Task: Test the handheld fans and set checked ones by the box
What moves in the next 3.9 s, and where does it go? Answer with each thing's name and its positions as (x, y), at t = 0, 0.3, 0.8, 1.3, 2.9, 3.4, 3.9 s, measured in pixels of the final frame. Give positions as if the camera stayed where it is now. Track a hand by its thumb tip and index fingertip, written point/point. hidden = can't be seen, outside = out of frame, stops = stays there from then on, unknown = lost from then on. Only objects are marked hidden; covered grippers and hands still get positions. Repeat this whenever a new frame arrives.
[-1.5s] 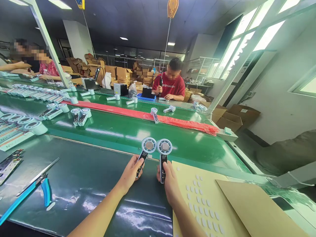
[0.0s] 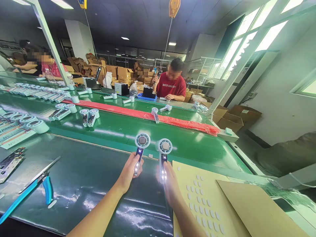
light blue handheld fan: (140, 151) (139, 151) (138, 149) (146, 158) (166, 117) stops
light blue handheld fan: (164, 158) (165, 157) (166, 154) (161, 155) (171, 117) stops
light blue handheld fan: (84, 117) (84, 117) (84, 117) (84, 117) (84, 117) (84, 117) (96, 121)
light blue handheld fan: (93, 117) (93, 117) (93, 117) (93, 117) (93, 117) (93, 117) (68, 95)
left hand: (139, 154)/(139, 160) (138, 154)/(139, 160) (138, 153)/(141, 159) (147, 161)/(147, 168) unknown
right hand: (165, 161)/(161, 168) (166, 161)/(162, 166) (159, 167)/(165, 160) (160, 169)/(167, 161) (165, 120)/(168, 122) (146, 121)/(147, 122) (108, 126)/(109, 128)

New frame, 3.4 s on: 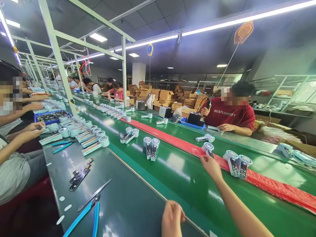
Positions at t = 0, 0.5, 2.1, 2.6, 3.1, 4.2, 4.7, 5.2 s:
light blue handheld fan: (147, 147) (148, 147) outside outside outside outside outside outside
right hand: (200, 158)/(200, 159) (154, 151)/(154, 153) outside unknown

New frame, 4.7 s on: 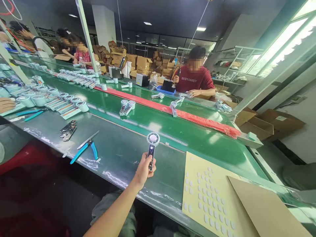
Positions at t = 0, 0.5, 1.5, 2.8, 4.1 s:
light blue handheld fan: (152, 149) (152, 148) (155, 147) (154, 147) (139, 154)
light blue handheld fan: (221, 184) (250, 176) (178, 168) (171, 171) (171, 171)
left hand: (152, 153)/(152, 157) (152, 152)/(152, 156) (152, 151)/(152, 156) (152, 151)/(152, 155) (139, 157)/(139, 159)

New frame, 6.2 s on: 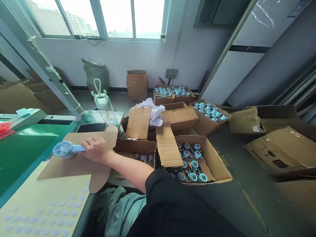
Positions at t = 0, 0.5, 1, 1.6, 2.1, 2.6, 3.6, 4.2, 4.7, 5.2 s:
light blue handheld fan: (72, 149) (81, 151) (88, 157) (87, 164) stops
right hand: (80, 152)/(84, 145) (83, 157)/(84, 149) (70, 163)/(81, 171) (63, 192)/(66, 182) unknown

